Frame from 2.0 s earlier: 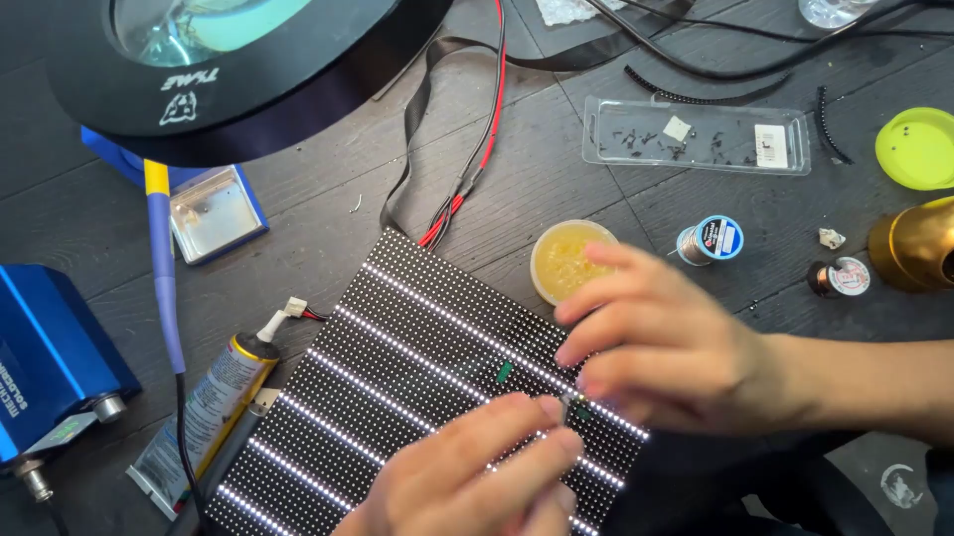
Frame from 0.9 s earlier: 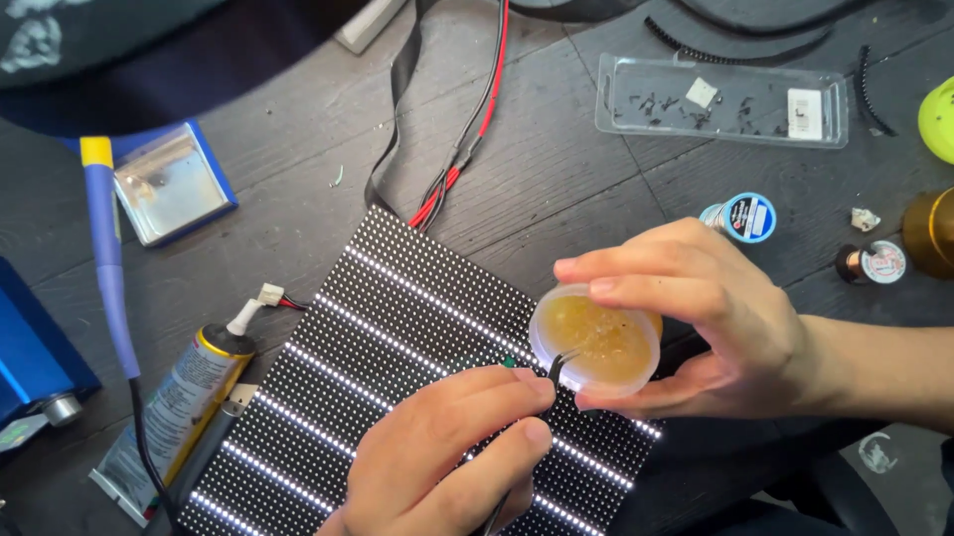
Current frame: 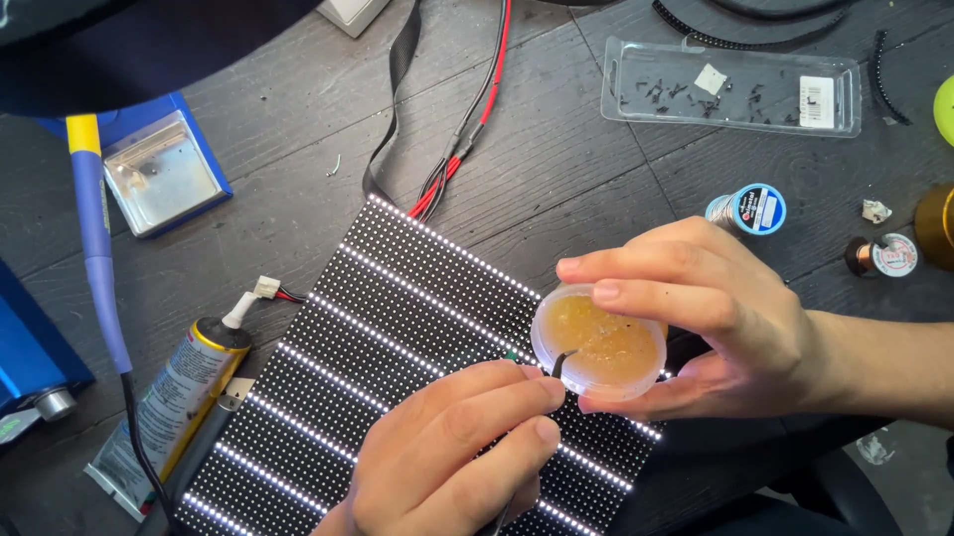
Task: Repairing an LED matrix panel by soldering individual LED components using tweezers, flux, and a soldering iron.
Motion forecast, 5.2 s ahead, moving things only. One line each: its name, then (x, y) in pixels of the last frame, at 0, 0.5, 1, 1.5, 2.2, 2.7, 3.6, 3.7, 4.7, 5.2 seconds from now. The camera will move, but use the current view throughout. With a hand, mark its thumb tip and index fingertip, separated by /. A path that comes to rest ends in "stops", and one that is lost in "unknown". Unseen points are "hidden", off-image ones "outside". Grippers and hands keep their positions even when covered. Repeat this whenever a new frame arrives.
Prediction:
round tub of yellow flux: (599, 341) (597, 339) (599, 341) (604, 338) (614, 236) stops
black curved tweezers: (537, 420) (538, 420) (537, 421) (494, 430) (420, 426) (471, 431) (469, 423) (464, 431) (420, 442) (407, 439)
left hand: (528, 476)/(545, 429) (525, 491)/(544, 426) (529, 480)/(545, 428) (506, 477)/(513, 416) (458, 425)/(449, 399) (488, 464)/(482, 456) (496, 452)/(487, 428) (494, 448)/(488, 429) (444, 427)/(432, 423) (440, 420)/(416, 413)
right hand: (578, 391)/(609, 301) (573, 393)/(606, 296) (582, 397)/(607, 296) (580, 400)/(616, 292) (595, 290)/(599, 176) outside/(652, 444) outside/(616, 459) outside/(612, 462) outside/(617, 462) outside/(643, 465)

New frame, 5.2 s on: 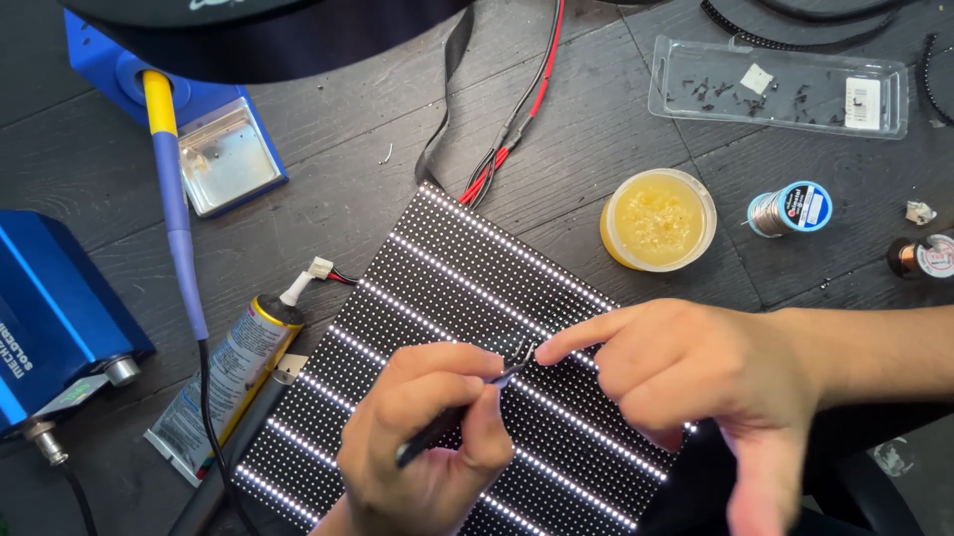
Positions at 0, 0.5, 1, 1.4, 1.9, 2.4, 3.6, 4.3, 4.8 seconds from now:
round tub of yellow flux: (659, 220) (659, 220) (656, 311) (624, 387) (621, 381) (621, 379) (666, 209) (664, 200) (664, 200)
black curved tweezers: (465, 408) (451, 393) (541, 422) (554, 491) (555, 477) (559, 474) (502, 387) (532, 393) (528, 416)
left hand: (495, 392)/(473, 385) (478, 386)/(471, 369) (533, 488)/(540, 453) outside/(538, 510) outside/(541, 498) (541, 520)/(541, 498) (489, 426)/(495, 372) (524, 406)/(507, 429) (526, 418)/(512, 431)
right hand: outside/(690, 441) (651, 333)/(631, 191) (632, 382)/(643, 260) (601, 460)/(597, 345) (595, 448)/(591, 345) (597, 454)/(593, 351) (680, 269)/(697, 155) (703, 497)/(666, 424) (706, 517)/(673, 437)

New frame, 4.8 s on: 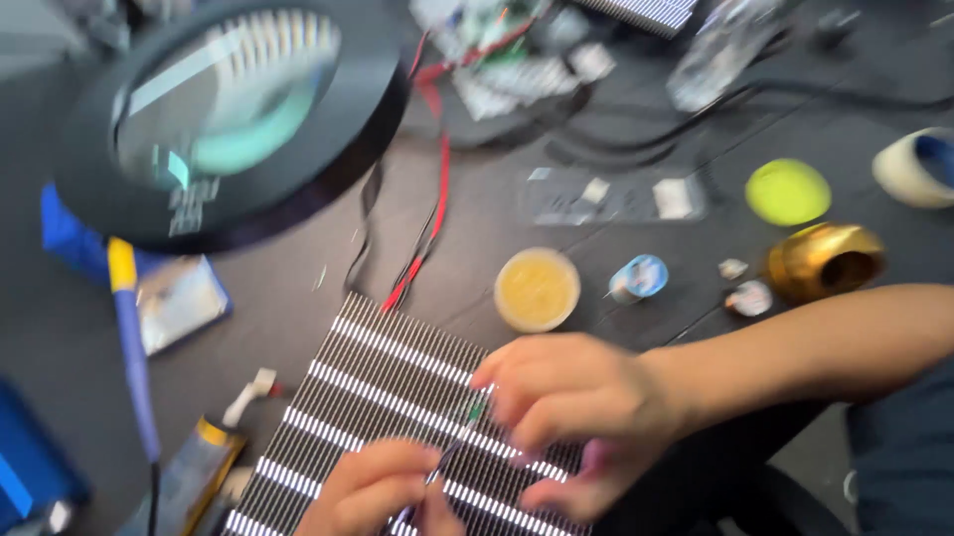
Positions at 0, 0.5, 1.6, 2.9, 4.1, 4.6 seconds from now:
black curved tweezers: (435, 473) (442, 437) (443, 438) (416, 464) (396, 474) (399, 473)
left hand: (436, 478)/(421, 488) (444, 462)/(432, 459) (447, 450)/(441, 449) (417, 461)/(406, 477) (406, 462)/(395, 472) (411, 461)/(397, 474)
right hand: (536, 506)/(524, 459) (559, 471)/(571, 436) (542, 501)/(549, 454) outside/(549, 465) (537, 457)/(561, 449) (535, 528)/(543, 474)

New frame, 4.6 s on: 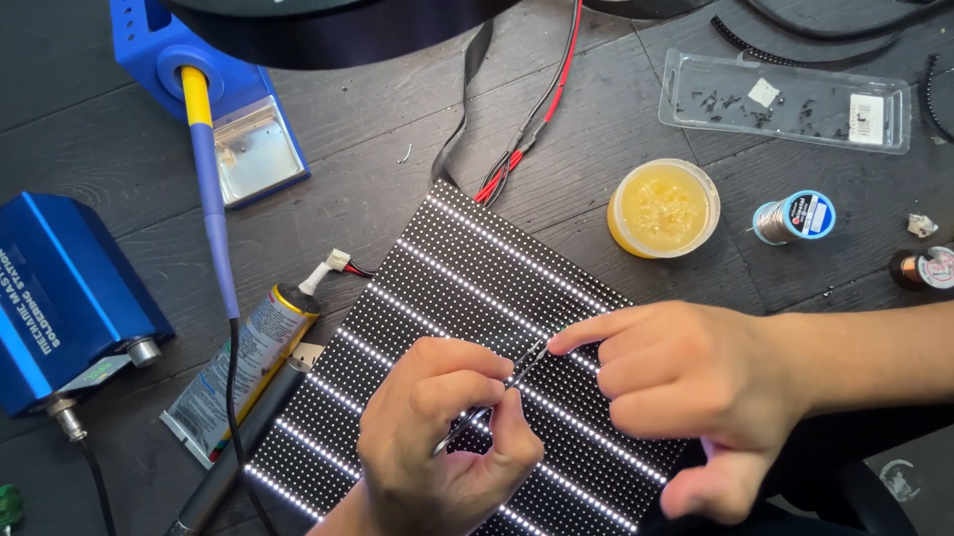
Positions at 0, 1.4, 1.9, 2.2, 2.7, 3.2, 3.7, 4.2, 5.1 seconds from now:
black curved tweezers: (493, 396) (479, 361) (465, 355) (473, 360) (475, 357) (450, 335) (427, 293) (453, 273) (414, 303)
blue spool of solder wire: (796, 217) (796, 217) (796, 217) (796, 217) (796, 217) (796, 217) (796, 217) (796, 217) (833, 535)
left hand: (507, 385)/(493, 398) (502, 388)/(486, 366) (486, 406)/(474, 400) (491, 420)/(477, 410) (492, 416)/(480, 410) (491, 404)/(471, 388) (486, 378)/(468, 381) (497, 384)/(487, 388) outside
right hand: (672, 505)/(659, 431) outside/(835, 404) outside/(767, 505) outside/(733, 523) outside/(730, 525) (871, 523)/(857, 410) outside outside outside

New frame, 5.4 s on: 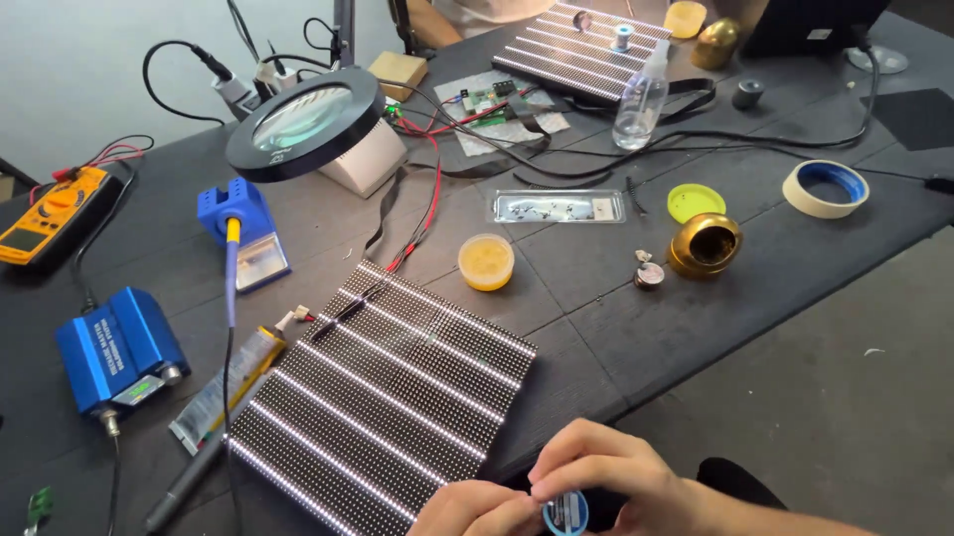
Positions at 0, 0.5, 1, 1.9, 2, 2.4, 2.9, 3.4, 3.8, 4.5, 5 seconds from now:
blue spool of solder wire: (565, 512) (566, 529) (566, 479) (586, 357) (610, 348) (731, 204) (733, 228) (730, 228) (733, 226) (478, 324) (486, 356)
blue and yellow soldering iron: (231, 262) (231, 262) (231, 262) outside outside (526, 449) (668, 308) (682, 306) (423, 330) (296, 362) (308, 384)
left hand: (535, 503)/(542, 499) outside (185, 335)/(187, 277) outside outside (560, 462)/(572, 441) (743, 305)/(750, 292) (737, 304)/(752, 292) (434, 313)/(436, 287) (269, 313)/(281, 317) (295, 317)/(297, 325)
right hand: outside/(537, 494) outside/(534, 535) outside/(543, 496) (550, 387)/(550, 343) (577, 368)/(583, 326) (741, 203)/(737, 180) (776, 213)/(761, 198) (764, 217)/(751, 199) (730, 218)/(735, 199) (437, 314)/(432, 272) (461, 314)/(445, 289)

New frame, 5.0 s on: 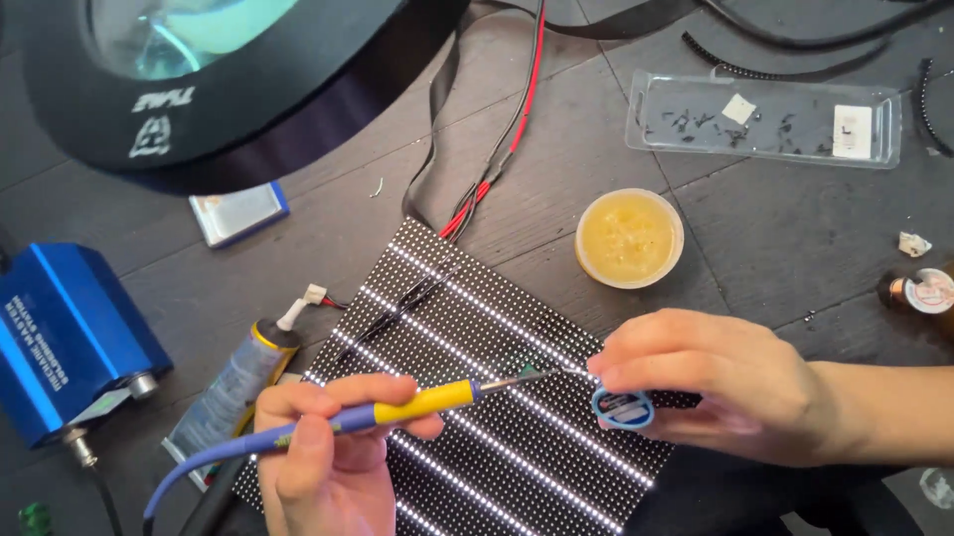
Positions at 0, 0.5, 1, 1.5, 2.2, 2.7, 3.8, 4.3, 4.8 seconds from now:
blue spool of solder wire: (623, 405) (623, 410) (621, 408) (619, 410) (606, 390) (609, 424) (615, 423) (624, 419) (633, 392)
blue and yellow soldering iron: (350, 420) (366, 417) (367, 418) (362, 420) (306, 478) (338, 447) (367, 427) (369, 427) (398, 458)
left hand: (321, 416)/(326, 411) (331, 414)/(345, 409) (333, 416)/(346, 411) (329, 419)/(341, 410) (275, 458)/(301, 457) (305, 437)/(323, 435) (337, 422)/(342, 422) (339, 425)/(343, 421) (370, 523)/(325, 472)
right hand: (635, 428)/(611, 381) (631, 426)/(617, 389) (634, 421)/(616, 388) (624, 428)/(615, 391) (537, 415)/(533, 371) (597, 465)/(605, 409) (606, 448)/(615, 402) (610, 451)/(620, 394) (627, 439)/(621, 364)

